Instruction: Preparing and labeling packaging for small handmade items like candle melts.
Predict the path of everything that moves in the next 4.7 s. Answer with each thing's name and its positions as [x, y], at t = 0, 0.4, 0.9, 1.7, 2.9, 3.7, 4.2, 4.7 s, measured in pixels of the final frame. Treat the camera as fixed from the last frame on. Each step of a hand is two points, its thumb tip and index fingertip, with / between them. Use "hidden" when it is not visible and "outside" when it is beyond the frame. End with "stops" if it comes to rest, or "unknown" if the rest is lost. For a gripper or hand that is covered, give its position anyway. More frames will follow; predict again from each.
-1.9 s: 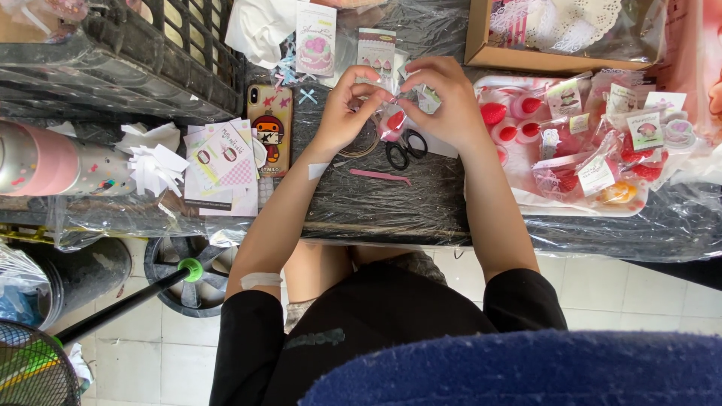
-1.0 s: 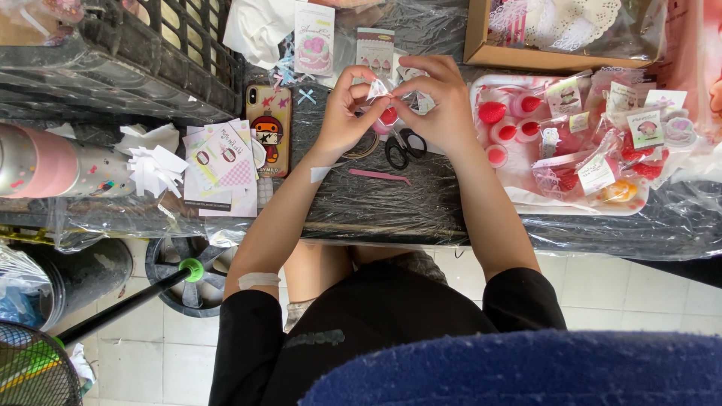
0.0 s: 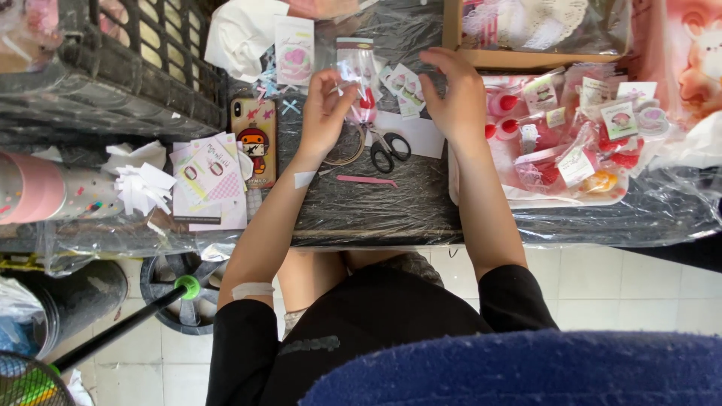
clear bag with pink and red candle melt: [362, 99] [379, 99] [395, 102] hidden [407, 91] stops
plastic pack of white paper doilies: [539, 23] [539, 23] [539, 23] [548, 18] [575, 21] [564, 11] [553, 11] [542, 10]
left hand: [351, 92]/[340, 76] [367, 99]/[362, 77] [382, 105]/[374, 73] [489, 93]/[495, 63] [579, 14]/outside [543, 11]/[541, 7] [517, 23]/[516, 15] [516, 18]/outside
right hand: [426, 76]/[424, 55] [614, 6]/outside outside [600, 20]/outside outside outside unknown

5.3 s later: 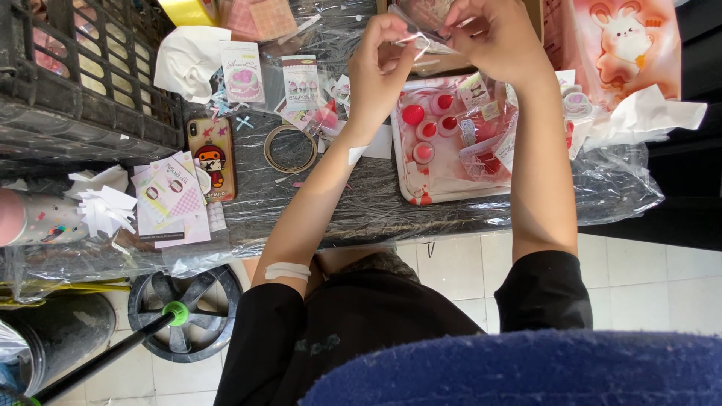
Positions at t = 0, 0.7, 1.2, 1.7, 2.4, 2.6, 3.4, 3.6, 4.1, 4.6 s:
plastic pack of white paper doilies: [434, 25] [428, 23] [469, 11] [463, 19] [449, 19] [444, 20] [436, 25] stops
single white lace paper doily: hidden hidden hidden hidden [517, 17] [555, 9] [290, 60] [276, 74] [304, 88] [315, 84]
left hand: [413, 47]/[402, 22] [419, 65]/[391, 15] [407, 74]/[397, 51] [446, 62]/[436, 29] [442, 64]/[426, 38] [441, 64]/[427, 37] [283, 77]/[294, 75] [269, 84]/[277, 80] [291, 93]/[297, 87] [286, 90]/[288, 96]
right hand: [453, 41]/[447, 30] [437, 51]/[438, 45] outside outside outside/[563, 3] outside/[606, 0] [312, 102]/[314, 88] [319, 103]/[316, 79] [333, 89]/[337, 90] [345, 82]/[349, 84]

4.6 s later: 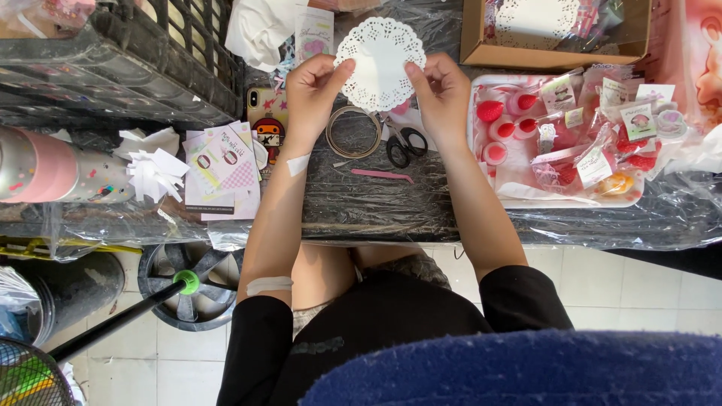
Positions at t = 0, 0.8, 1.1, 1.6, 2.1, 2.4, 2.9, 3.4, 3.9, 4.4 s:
clear bag with pink and red candle melt: [399, 106] [392, 100] [389, 107] [386, 101] [385, 108] [384, 112] [381, 105] [386, 99] [391, 92] hidden
single white lace paper doily: [380, 64] [424, 41] [398, 61] [404, 47] [401, 71] [408, 59] [397, 59] [387, 52] [386, 62] [389, 75]
left hand: [348, 66]/[348, 73] [375, 88]/[368, 68] [375, 85]/[369, 70] [371, 80]/[363, 67] [372, 85]/[361, 69] [371, 91]/[368, 68] [362, 81]/[376, 65] [362, 73]/[357, 58] [364, 73]/[350, 40] [366, 74]/[358, 43]
right hand: [414, 66]/[416, 69] [455, 41]/[450, 42] [427, 57]/[434, 40] [425, 61]/[430, 44] [411, 76]/[428, 34] [415, 66]/[430, 41] [404, 75]/[414, 39] [403, 79]/[414, 41] [406, 73]/[415, 55] [411, 66]/[412, 54]

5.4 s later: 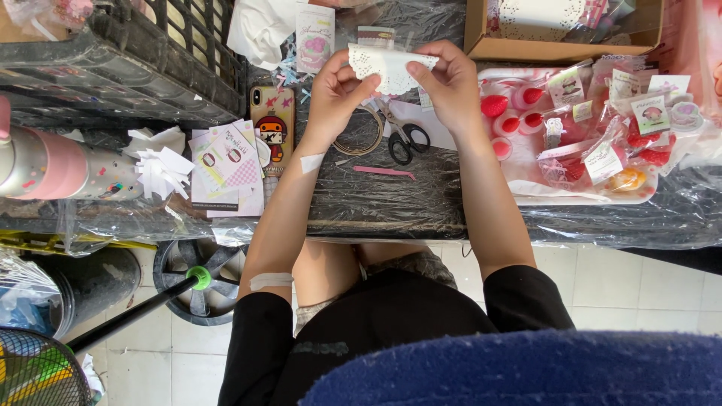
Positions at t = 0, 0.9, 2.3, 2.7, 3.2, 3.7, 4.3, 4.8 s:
single white lace paper doily: [390, 69] [394, 103] [377, 96] [363, 88] [371, 79] [390, 97] [359, 82] [368, 73]
left hand: [374, 80]/[369, 55] [387, 111]/[392, 93] [352, 71]/[351, 72] [336, 61]/[336, 64] [339, 59]/[342, 58] [373, 83]/[375, 80] [337, 57]/[343, 59] [331, 53]/[344, 53]
right hand: [411, 66]/[416, 55] [396, 90]/[397, 80] [391, 88]/[392, 84] [393, 85]/[391, 81] [404, 76]/[409, 78] [397, 76]/[404, 68] [392, 84]/[396, 80] [399, 84]/[406, 63]

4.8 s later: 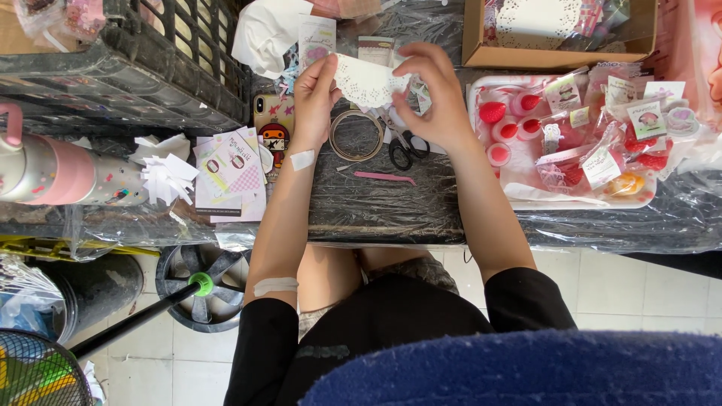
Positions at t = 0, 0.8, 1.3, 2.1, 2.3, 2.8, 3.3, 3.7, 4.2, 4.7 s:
clear bag with pink and red candle melt: hidden [392, 92] [393, 100] [383, 113] [388, 113] [389, 115] [387, 104] [389, 108] stops
single white lace paper doily: [368, 81] [451, 30] [432, 35] [399, 85] [401, 87] [403, 87] [383, 67] [386, 70] stops
left hand: [332, 63]/[344, 63] [382, 83]/[361, 51] [380, 94]/[374, 70] [371, 85]/[377, 78] [371, 86]/[379, 73] [377, 90]/[367, 65] [358, 77]/[358, 65] [360, 78]/[360, 64] [357, 76]/[355, 60] [370, 85]/[366, 73]
right hand: [397, 92]/[404, 72] [474, 43]/[462, 40] [460, 48]/[454, 34] [411, 81]/[420, 59] [410, 82]/[418, 56] [413, 80]/[421, 65] [420, 88]/[426, 71] [409, 89]/[409, 77] [411, 86]/[413, 74] [410, 85]/[419, 71]

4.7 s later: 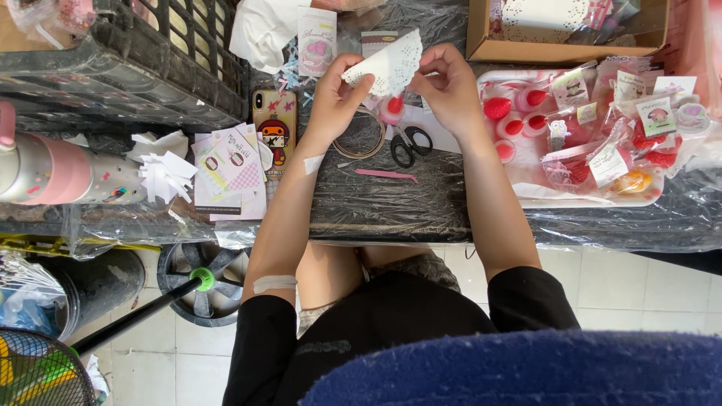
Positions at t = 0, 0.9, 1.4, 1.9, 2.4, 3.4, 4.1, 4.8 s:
single white lace paper doily: [387, 64] [382, 66] [384, 79] [374, 79] [373, 71] [383, 70] stops
left hand: [371, 78]/[367, 65] [365, 74]/[361, 64] [377, 85]/[366, 74] [367, 86]/[361, 69] [366, 83]/[352, 46] [365, 96]/[356, 61] [361, 78]/[363, 64] [371, 85]/[373, 75]
right hand: [412, 78]/[422, 64] [411, 82]/[411, 70] [409, 79]/[409, 68] [407, 78]/[405, 68] [411, 69]/[411, 48] [414, 70]/[422, 57] [405, 80]/[410, 70] [409, 81]/[415, 68]

